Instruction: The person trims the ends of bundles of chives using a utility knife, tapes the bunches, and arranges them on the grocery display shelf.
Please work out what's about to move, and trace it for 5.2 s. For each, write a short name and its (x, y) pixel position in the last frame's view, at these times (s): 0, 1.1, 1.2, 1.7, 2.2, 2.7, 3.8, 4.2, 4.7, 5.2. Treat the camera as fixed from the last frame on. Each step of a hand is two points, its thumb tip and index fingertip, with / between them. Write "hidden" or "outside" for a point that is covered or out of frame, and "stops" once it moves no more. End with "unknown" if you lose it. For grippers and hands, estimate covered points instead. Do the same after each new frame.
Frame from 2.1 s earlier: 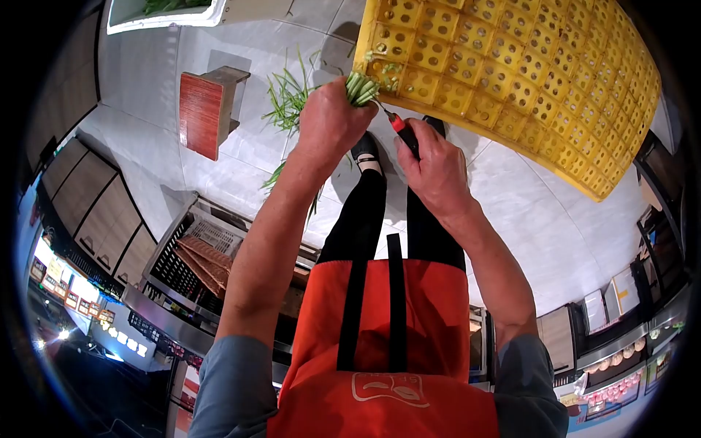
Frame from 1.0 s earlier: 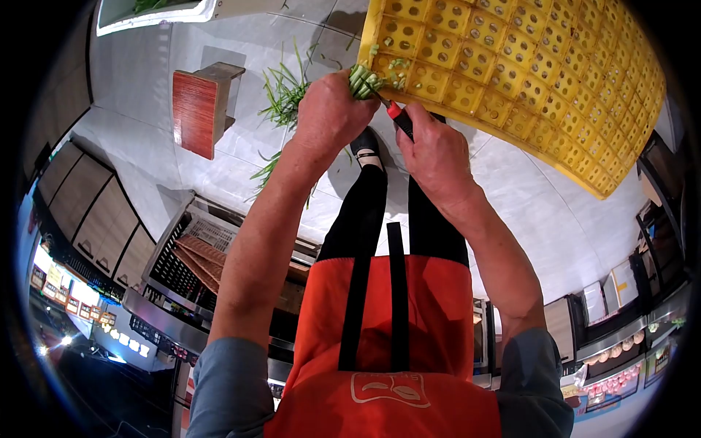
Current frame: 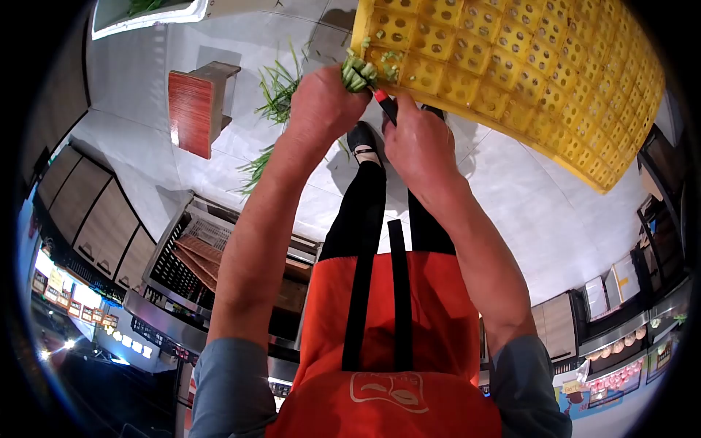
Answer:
bundle of chives: (329, 104) (298, 112) (292, 115) (285, 118) (283, 118) (287, 119) (331, 154) (338, 101) stops
red and black utility knife: (386, 103) (390, 108) (387, 106) (383, 100) (378, 95) (378, 98) (412, 111) (390, 112) (392, 114) (383, 110)
left hand: (364, 88)/(350, 83) (362, 92)/(349, 79) (361, 92)/(347, 78) (355, 93)/(343, 81) (356, 88)/(344, 83) (357, 91)/(340, 83) (354, 102)/(351, 103) (358, 92)/(348, 86) (362, 94)/(352, 85) (363, 96)/(350, 87)
right hand: (389, 126)/(401, 114) (385, 129)/(401, 114) (383, 126)/(398, 111) (384, 117)/(397, 106) (386, 116)/(398, 113) (382, 118)/(393, 114) (401, 130)/(417, 121) (390, 134)/(404, 120) (393, 129)/(403, 115) (396, 130)/(403, 125)

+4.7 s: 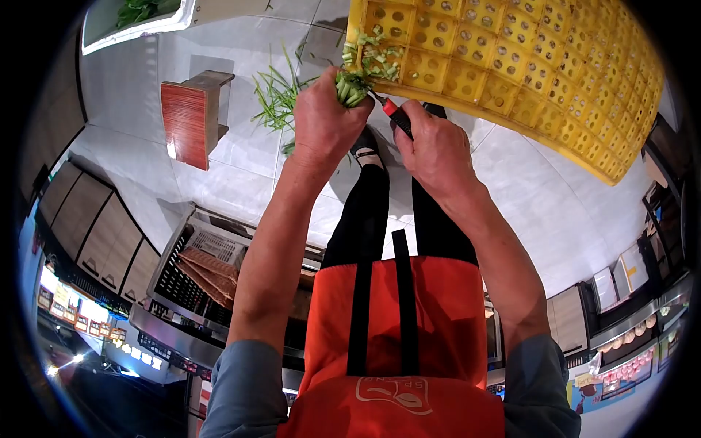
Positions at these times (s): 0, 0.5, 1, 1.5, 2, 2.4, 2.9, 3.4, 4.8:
bundle of chives: (342, 101) (338, 100) (315, 175) (336, 150) (294, 235) hidden hidden hidden hidden
red and black utility knife: (394, 113) (384, 109) (394, 114) (395, 113) (428, 163) outside hidden hidden hidden
left hand: (361, 93)/(349, 84) (362, 95)/(348, 86) (334, 116)/(327, 132) (365, 100)/(362, 103) (333, 214)/(313, 183) unknown
right hand: (397, 130)/(407, 114) (400, 131)/(407, 124) (395, 135)/(407, 128) (399, 135)/(412, 123) (396, 195)/(407, 210) unknown

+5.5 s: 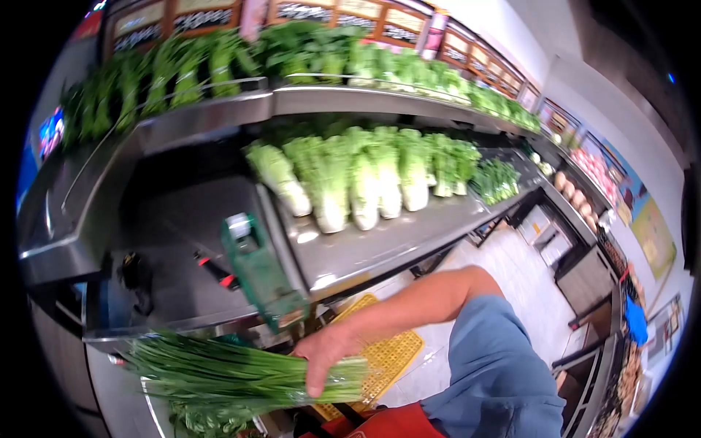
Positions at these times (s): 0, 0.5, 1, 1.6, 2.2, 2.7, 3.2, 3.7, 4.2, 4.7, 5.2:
bundle of chives: (330, 436) (451, 409) (523, 332) (573, 278) (547, 221) (525, 189) (522, 171) (503, 149) (500, 155) (495, 148) (491, 146)
bundle of chives: (252, 374) (524, 306) (522, 336) (571, 284) (549, 224) (528, 189) (520, 169) (494, 152) (490, 160) (485, 152) (481, 151)
left hand: outside/(259, 432) (458, 411)/(455, 397) (539, 362)/(546, 356) (586, 309)/(589, 302) (552, 224)/(551, 232) (536, 193)/(525, 195) (525, 173)/(517, 171) (508, 151)/(497, 143) (502, 154)/(493, 150) (501, 151)/(491, 148) (497, 151)/(488, 148)
right hand: (321, 397)/(296, 384) (552, 343)/(531, 344) (541, 352)/(522, 360) (584, 295)/(567, 295) (566, 244)/(553, 240) (542, 201)/(535, 195) (534, 180)/(527, 165) (509, 117)/(507, 110) (489, 107)/(491, 105) (482, 102)/(482, 100) (479, 109)/(479, 106)

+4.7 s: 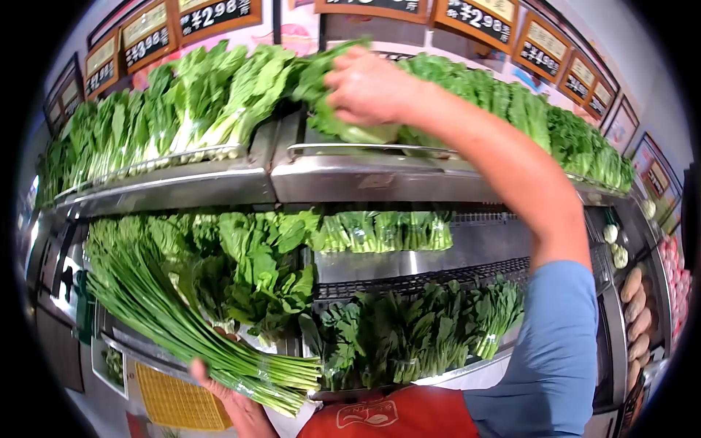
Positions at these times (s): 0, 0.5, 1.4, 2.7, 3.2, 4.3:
bundle of chives: (192, 339) (186, 329) (168, 236) (346, 85) (346, 76) (344, 77)
bundle of chives: (199, 326) (192, 316) (182, 223) (332, 84) (332, 77) (333, 72)
head of green lettuce: (353, 99) (341, 93) (398, 84) (403, 87) (402, 83) (394, 85)
left hand: (195, 360)/(205, 327) (197, 351)/(204, 322) (160, 259)/(173, 225) (359, 54)/(359, 59) (356, 55)/(349, 61) (348, 53)/(349, 57)
right hand: (341, 114)/(352, 106) (322, 146)/(322, 135) (356, 100)/(378, 96) (371, 88)/(382, 88) (370, 87)/(380, 87) (365, 98)/(370, 91)

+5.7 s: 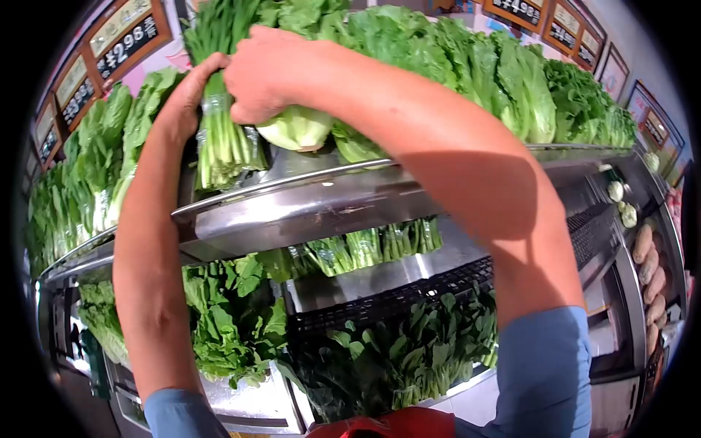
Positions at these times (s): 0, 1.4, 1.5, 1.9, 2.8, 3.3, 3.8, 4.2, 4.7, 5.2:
bundle of chives: (232, 99) (243, 84) (244, 84) (245, 93) (230, 90) (233, 98) (236, 92) (251, 87) (263, 82) hidden
bundle of chives: (217, 99) (229, 89) (229, 88) (227, 94) (216, 92) (217, 104) (217, 96) (221, 97) (248, 84) hidden
head of green lettuce: (298, 82) (304, 65) (311, 62) (286, 72) (302, 74) (280, 84) (298, 72) (334, 59) (331, 48) hidden
left hand: (231, 55)/(239, 62) (236, 57)/(245, 60) (238, 55)/(246, 59) (244, 55)/(255, 60) (214, 56)/(229, 56) (225, 51)/(237, 61) (219, 59)/(231, 67) (232, 56)/(241, 62) (261, 73)/(269, 72) (309, 142)/(303, 126)
right hand: (244, 111)/(263, 96) (280, 121)/(277, 110) (281, 119)/(268, 107) (333, 96)/(330, 81) (295, 131)/(274, 106) (265, 148)/(266, 133) (286, 157)/(288, 143) (326, 135)/(327, 125) (309, 132)/(297, 113) (290, 137)/(265, 107)

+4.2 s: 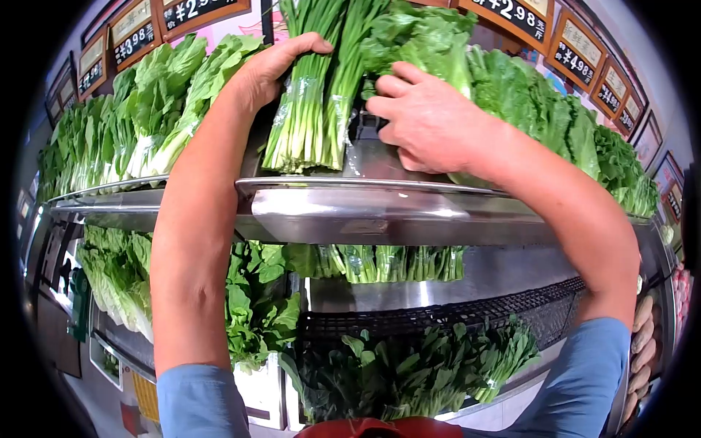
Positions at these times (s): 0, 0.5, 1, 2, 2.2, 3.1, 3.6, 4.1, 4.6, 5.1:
bundle of chives: (340, 82) (349, 81) hidden hidden hidden (355, 100) (344, 81) (337, 76) (327, 69) (315, 66)
bundle of chives: (307, 82) (333, 78) hidden hidden hidden (326, 105) (326, 89) (319, 84) (310, 81) (301, 74)
head of green lettuce: (429, 82) (441, 74) hidden hidden hidden (422, 94) (414, 79) (416, 84) (408, 83) (387, 83)
left hand: (331, 46)/(334, 55) (352, 71)/(355, 72) (381, 151)/(375, 134) (393, 177)/(382, 151) (391, 170)/(379, 143) (364, 59)/(355, 57) (339, 37)/(327, 52) (324, 37)/(355, 66) (321, 31)/(321, 70) (324, 47)/(292, 72)
right hand: (406, 150)/(407, 141) (398, 143)/(390, 122) (377, 142)/(358, 106) (370, 144)/(346, 109) (364, 149)/(337, 112) (397, 137)/(384, 123) (347, 149)/(331, 121) (345, 161)/(323, 129) (333, 163)/(311, 131) (321, 163)/(300, 130)

